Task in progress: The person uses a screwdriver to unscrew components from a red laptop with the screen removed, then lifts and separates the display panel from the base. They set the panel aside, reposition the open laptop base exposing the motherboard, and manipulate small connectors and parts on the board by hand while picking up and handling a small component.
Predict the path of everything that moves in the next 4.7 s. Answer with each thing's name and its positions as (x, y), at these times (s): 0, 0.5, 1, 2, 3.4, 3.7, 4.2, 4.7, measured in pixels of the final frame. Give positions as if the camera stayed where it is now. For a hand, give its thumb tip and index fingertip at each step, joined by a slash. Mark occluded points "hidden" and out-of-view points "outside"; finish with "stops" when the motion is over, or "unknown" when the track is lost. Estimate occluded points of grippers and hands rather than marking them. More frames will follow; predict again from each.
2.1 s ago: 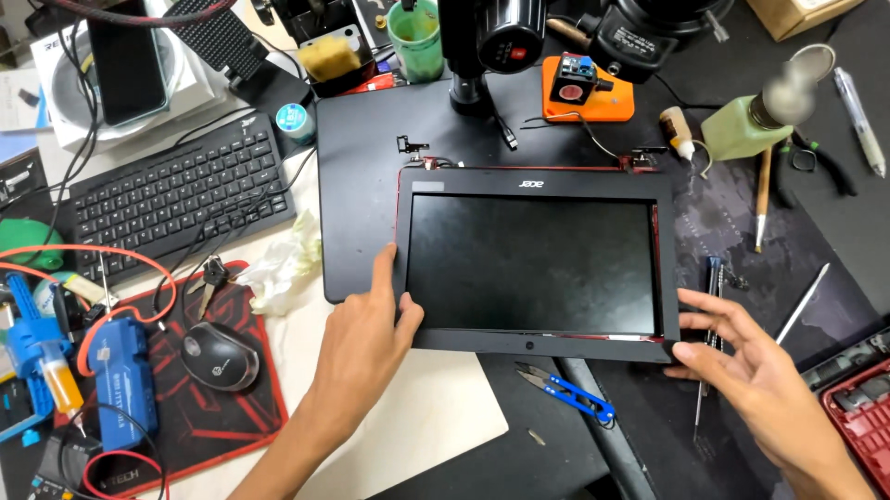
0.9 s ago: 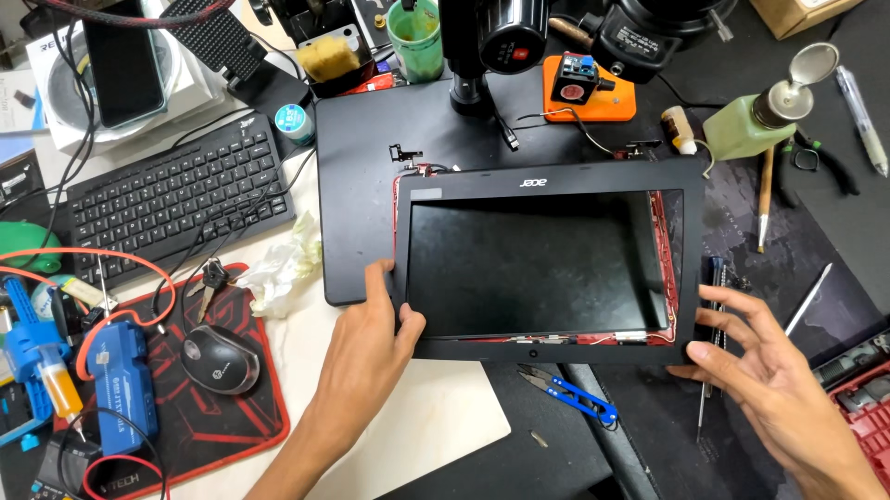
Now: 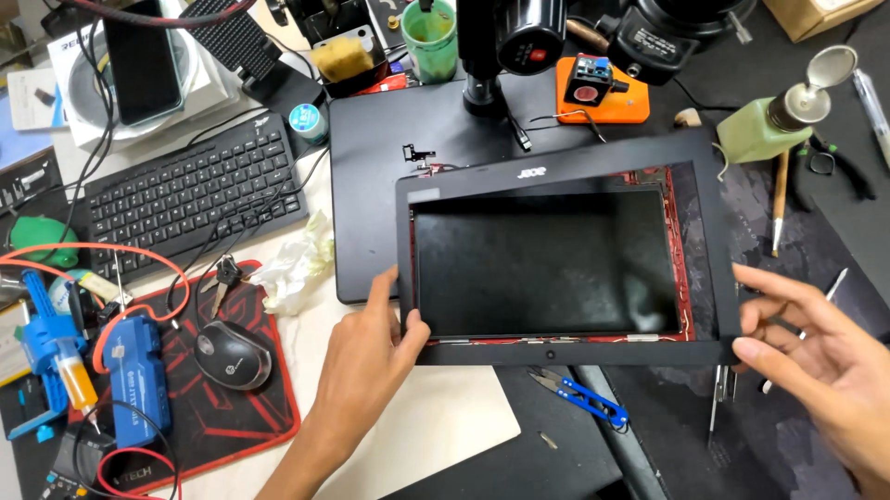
black Acer screen bezel: (559, 256) (543, 265) (545, 264) (567, 262) (573, 216) (563, 212) (600, 212) (652, 238)
display panel in red lid: (545, 262) (545, 262) (545, 262) (565, 257) (561, 214) (555, 208) (597, 208) (648, 230)
left hand: (417, 318)/(396, 269) (417, 316)/(391, 263) (423, 314)/(398, 252) (435, 287)/(405, 236) (612, 277)/(629, 240) (599, 281)/(622, 229) (522, 259)/(530, 213) (565, 298)/(566, 255)
right hand: (743, 352)/(746, 275) (704, 339)/(694, 284) (698, 343)/(692, 291) (642, 332)/(638, 329) (702, 278)/(719, 272) (714, 269)/(722, 263) (718, 262)/(744, 246) (615, 283)/(611, 269)

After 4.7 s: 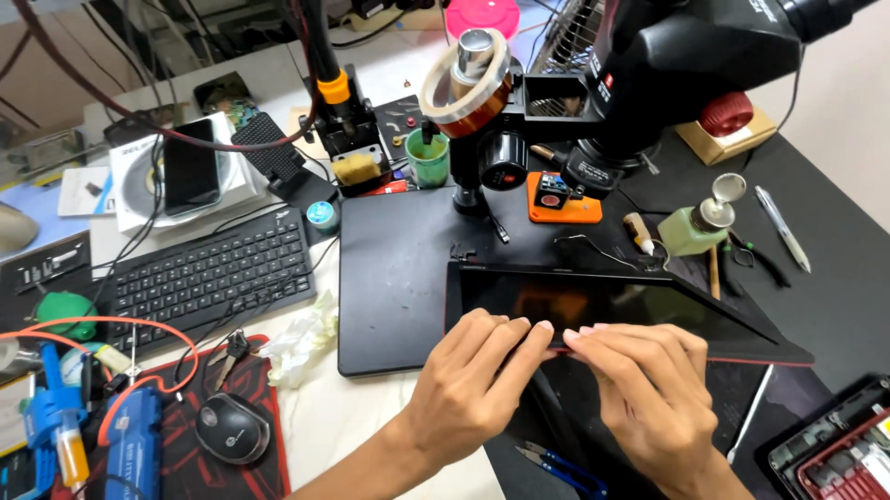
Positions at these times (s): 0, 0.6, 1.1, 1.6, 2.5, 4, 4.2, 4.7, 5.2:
black Acer screen bezel: (605, 308) (591, 316) (597, 316) (582, 333) (580, 347) (506, 289) (501, 291) (505, 271) (520, 262)
display panel in red lid: (605, 304) (596, 311) (601, 311) (582, 333) (577, 348) (493, 286) (488, 289) (495, 268) (494, 267)
left hand: (542, 357)/(541, 321) (462, 355)/(456, 335) (457, 355)/(451, 333) (441, 354)/(450, 344) (435, 365)/(443, 359) (395, 280)/(390, 265) (399, 279)/(393, 267) (624, 349)/(652, 347) (657, 271)/(684, 241)
right hand: (582, 346)/(577, 334) (573, 347)/(577, 336) (575, 350)/(578, 343) (646, 403)/(669, 347) (704, 327)/(687, 322) (704, 298)/(708, 271) (701, 300)/(699, 277) (713, 286)/(716, 264) (716, 270)/(710, 244)

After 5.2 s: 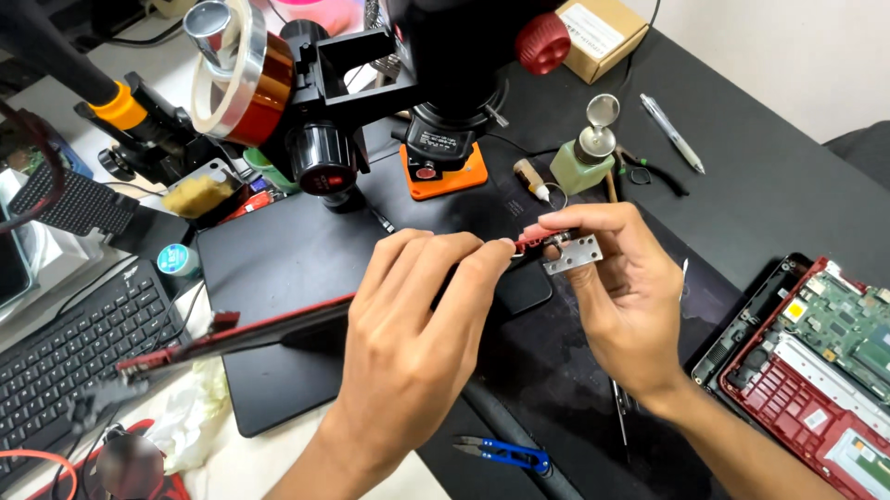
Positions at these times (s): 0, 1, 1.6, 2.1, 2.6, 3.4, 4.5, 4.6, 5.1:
black Acer screen bezel: (334, 315) (320, 294) (313, 295) (321, 307) (329, 297) (438, 258) (364, 306) (375, 306) (369, 316)
display panel in red lid: (334, 311) (320, 292) (313, 294) (321, 304) (328, 296) (437, 255) (361, 301) (373, 301) (367, 311)
left hand: (490, 279)/(499, 244) (488, 264)/(479, 231) (458, 280)/(468, 237) (458, 280)/(457, 252) (455, 261)/(448, 255) (407, 308)/(356, 220) (205, 388)/(206, 354) (210, 393)/(211, 359) (209, 393)/(211, 359)
right hand: (564, 249)/(555, 217) (518, 256)/(523, 225) (530, 255)/(519, 235) (556, 238)/(554, 229) (534, 261)/(523, 240) (544, 238)/(542, 217) (467, 358)/(460, 341) (317, 388)/(287, 361) (227, 348)/(199, 344)

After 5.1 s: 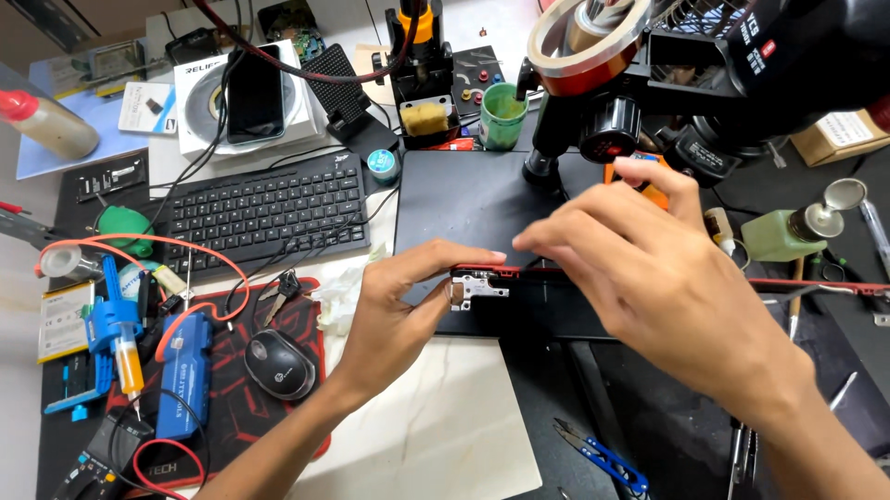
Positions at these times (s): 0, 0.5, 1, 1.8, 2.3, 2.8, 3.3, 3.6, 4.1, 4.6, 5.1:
black Acer screen bezel: (667, 289) (677, 291) (671, 285) (649, 309) (636, 320) (650, 315) (634, 305) (617, 301) (598, 311) (591, 340) (592, 331)
display panel in red lid: (667, 283) (677, 285) (670, 278) (646, 297) (634, 304) (646, 305) (632, 301) (613, 300) (591, 315) (586, 339) (587, 330)
left hand: (466, 285)/(492, 258) (457, 281)/(489, 258) (456, 280)/(488, 259) (508, 297)/(529, 273) (508, 304)/(526, 281) (499, 308)/(516, 281) (451, 294)/(474, 285) (459, 288)/(479, 280) (461, 329)/(467, 308) (484, 331)/(464, 308) (490, 322)/(466, 285)
right hand: (550, 256)/(535, 242) (524, 295)/(526, 266) (543, 298)/(551, 218) outside/(866, 250) (688, 356)/(701, 297) (698, 316)/(702, 290) (820, 347)/(876, 264) (849, 363)/outside (777, 375)/(788, 366) (733, 390)/(724, 390) (724, 376)/(717, 372)

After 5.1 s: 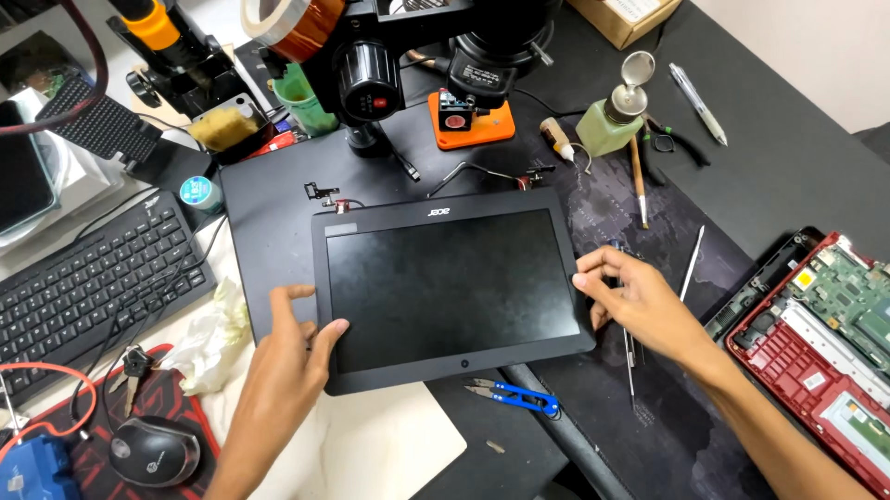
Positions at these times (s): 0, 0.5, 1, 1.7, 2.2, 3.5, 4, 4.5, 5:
black Acer screen bezel: (453, 289) (475, 291) (459, 235) stops
display panel in red lid: (453, 289) (472, 293) (455, 260) (455, 260) (455, 260) (455, 260) hidden hidden hidden
red laptop base with motherboard: (823, 347) (823, 347) (823, 347) (879, 365) (878, 359) (610, 356) (469, 332) (474, 307) (479, 298)
left hand: (340, 324)/(307, 295) (373, 336)/(337, 299) (505, 307)/(497, 274) (808, 274)/(808, 238) (834, 258)/(805, 258) (487, 292)/(495, 278) (326, 330)/(339, 317) (320, 320)/(336, 305) (329, 314)/(341, 299)
right hand: (577, 285)/(575, 282) (581, 313)/(601, 265) (677, 367)/(660, 299) outside outside (791, 386)/(831, 294) (609, 344)/(597, 294) (613, 328)/(610, 277) (502, 411)/(482, 369)

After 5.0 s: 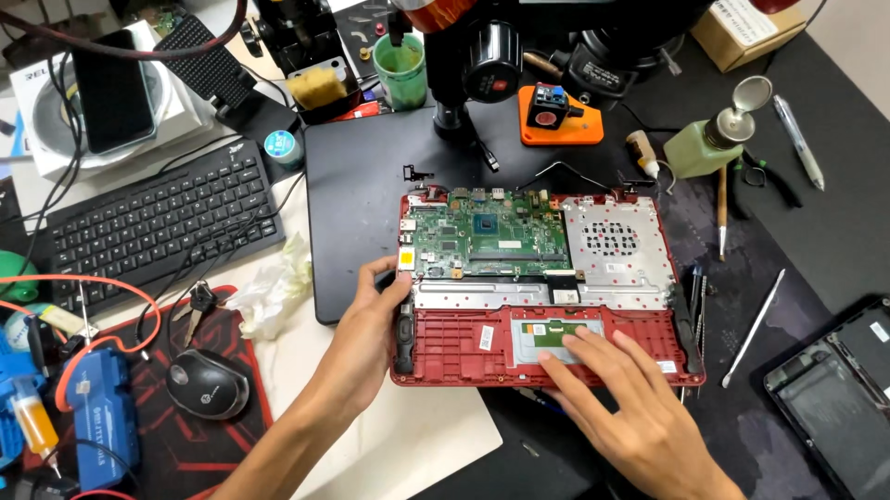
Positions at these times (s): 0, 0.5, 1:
left hand: (402, 275)/(410, 264) (424, 221)/(426, 178) (436, 188)/(434, 189)

